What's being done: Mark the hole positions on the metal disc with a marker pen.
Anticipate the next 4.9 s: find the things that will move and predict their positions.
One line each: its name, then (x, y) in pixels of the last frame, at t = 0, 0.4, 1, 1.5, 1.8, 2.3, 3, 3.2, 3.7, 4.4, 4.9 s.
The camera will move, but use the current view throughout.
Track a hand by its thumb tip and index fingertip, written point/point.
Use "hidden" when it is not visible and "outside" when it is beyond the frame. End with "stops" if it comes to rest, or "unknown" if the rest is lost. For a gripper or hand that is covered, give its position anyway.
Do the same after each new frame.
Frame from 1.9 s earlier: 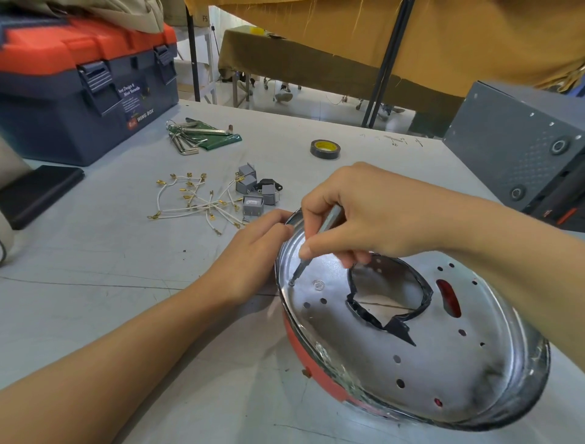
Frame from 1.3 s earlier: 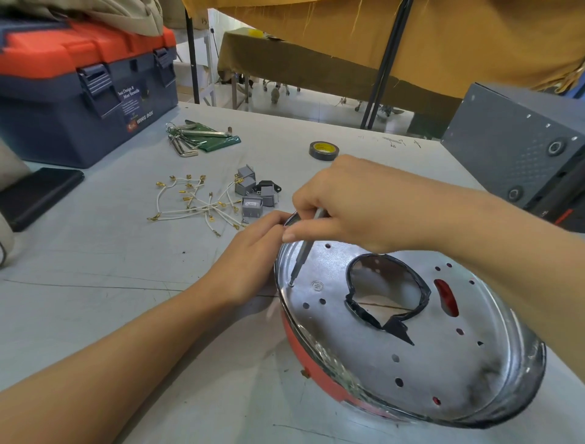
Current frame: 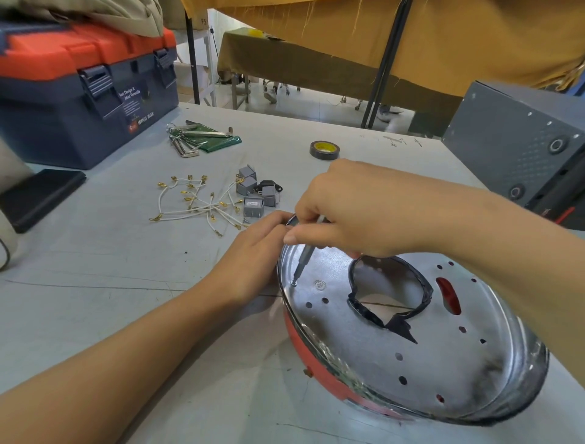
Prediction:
gray pen-shaped screwdriver: (310, 246) (301, 243) (337, 231) (318, 252) (312, 257) (355, 238) (354, 243) (344, 241) (319, 245) (314, 249) (309, 245)
small silver screw: (294, 284) (294, 285) (293, 283) (306, 275) (313, 270) (325, 261) (324, 271) (314, 268) (292, 280) (292, 285) hidden
left hand: (296, 226)/(314, 229) (296, 235)/(308, 245) (293, 228)/(305, 234) (292, 229)/(302, 239) (292, 230)/(302, 232) (291, 232)/(308, 232) (289, 232)/(313, 234) (294, 232)/(314, 236) (293, 237)/(312, 239) (294, 231)/(310, 236) (290, 231)/(313, 234)
right hand: (275, 233)/(310, 238) (270, 244)/(300, 246) (290, 233)/(314, 256) (294, 275)/(304, 275) (294, 276)/(316, 275) (324, 263)/(326, 263) (319, 266)/(317, 273) (310, 269)/(308, 267) (295, 272)/(293, 278) (295, 279)/(298, 286) (292, 282)/(297, 285)

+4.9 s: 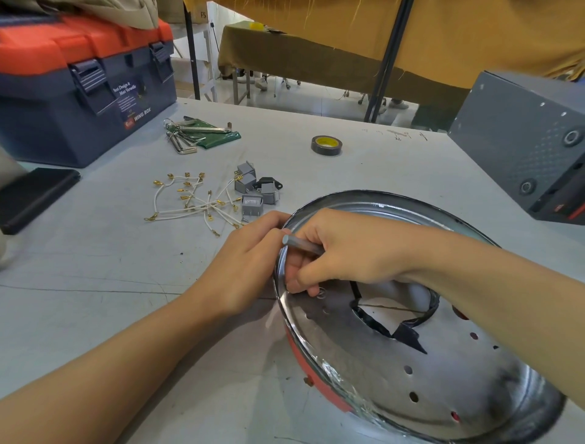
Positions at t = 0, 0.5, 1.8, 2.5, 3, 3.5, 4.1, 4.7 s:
gray pen-shaped screwdriver: (309, 246) (308, 246) (318, 230) (318, 239) (309, 242) (306, 246) (311, 246) (303, 246)
left hand: (289, 231)/(313, 234) (288, 231)/(317, 236) (293, 234)/(308, 240) (294, 229)/(308, 234) (291, 232)/(312, 237) (292, 236)/(310, 247) (289, 233)/(306, 241) (289, 228)/(301, 239)
right hand: (291, 285)/(297, 289) (287, 289)/(295, 287) (299, 214)/(295, 249) (294, 246)/(300, 259) (296, 260)/(296, 251) (282, 256)/(306, 255) (292, 254)/(304, 245) (288, 255)/(292, 252)

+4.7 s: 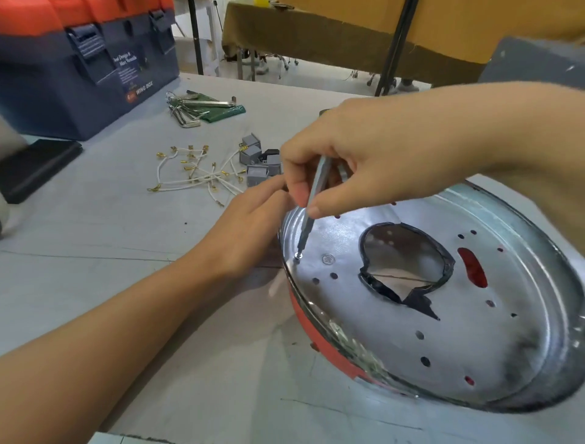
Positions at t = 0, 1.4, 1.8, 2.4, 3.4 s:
left hand: (297, 192)/(310, 206) (296, 192)/(321, 208) (296, 196)/(308, 213) (298, 194)/(314, 207) (301, 204)/(316, 220)
right hand: (297, 213)/(300, 209) (280, 213)/(318, 208) (299, 219)/(305, 215) (313, 219)/(318, 213) (294, 218)/(297, 212)

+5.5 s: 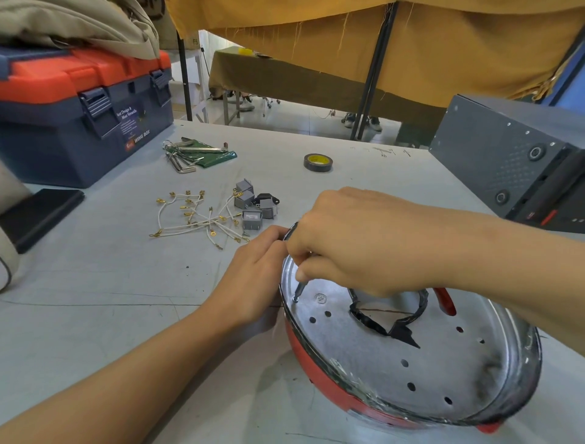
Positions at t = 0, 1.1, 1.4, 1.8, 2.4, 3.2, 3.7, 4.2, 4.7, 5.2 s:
round metal disc with red base: (410, 317) (412, 317) (412, 317) (412, 317) (412, 317) (400, 320) (388, 318) stops
gray pen-shaped screwdriver: (306, 265) (399, 242) (400, 273) (405, 261) (420, 245) (492, 260) (468, 250) (466, 247) (463, 251) (472, 256)
left hand: (293, 245)/(310, 253) (226, 208)/(244, 204) (245, 229)/(258, 220) (260, 227)/(271, 219) (261, 227)/(262, 230) (305, 241)/(322, 247) (325, 201)/(337, 200) (298, 219)/(308, 214) (295, 218)/(307, 216) (295, 227)/(304, 223)
right hand: (289, 265)/(323, 266) (387, 253)/(384, 257) (374, 281)/(371, 288) (379, 268)/(378, 278) (393, 246)/(410, 269) (461, 266)/(476, 282) (441, 253)/(470, 271) (442, 253)/(479, 268) (448, 256)/(483, 273) (445, 255)/(483, 284)

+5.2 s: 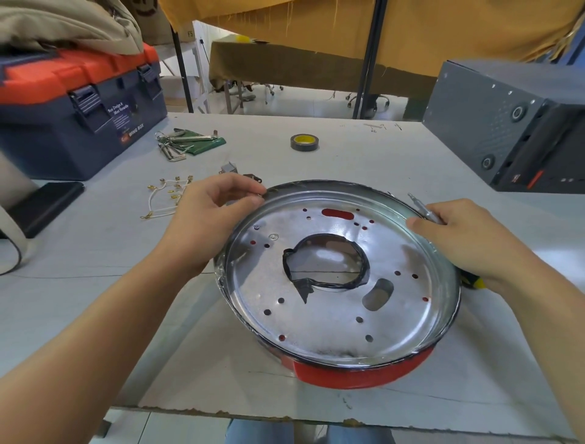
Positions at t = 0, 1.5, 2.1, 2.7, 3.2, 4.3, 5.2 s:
gray pen-shaped screwdriver: (430, 214) (332, 262) (333, 263) (332, 263) (333, 262) (322, 263) (309, 274)
left hand: (258, 197)/(265, 192) (294, 312)/(298, 308) (293, 315)/(298, 312) (289, 323)/(298, 320) (294, 328)/(304, 327) (291, 326)/(293, 314) (290, 326)/(290, 314)
right hand: (406, 216)/(440, 240) (313, 293)/(343, 287) (313, 290)/(347, 286) (313, 288)/(346, 287) (312, 292)/(339, 291) (303, 275)/(302, 286) (297, 291)/(301, 292)

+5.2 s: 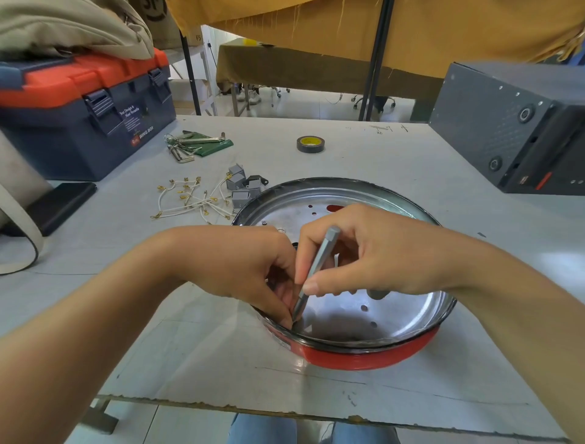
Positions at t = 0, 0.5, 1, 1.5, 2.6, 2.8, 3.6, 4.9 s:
round metal disc with red base: (345, 265) (342, 265) (335, 266) stops
gray pen-shaped screwdriver: (315, 272) (308, 272) (306, 276) (298, 277) (292, 280) (295, 282) (295, 278) (293, 282)
small silver screw: (295, 321) (289, 325) (284, 325) stops
left hand: (296, 323)/(296, 312) (280, 282)/(302, 290) (271, 279)/(295, 296) (271, 276)/(284, 298) stops
right hand: (304, 288)/(307, 289) (294, 287)/(299, 286) (284, 290)/(294, 286) (271, 280)/(310, 284) (261, 285)/(300, 278) (255, 275)/(308, 276) (284, 291)/(295, 288) (267, 291)/(298, 290)

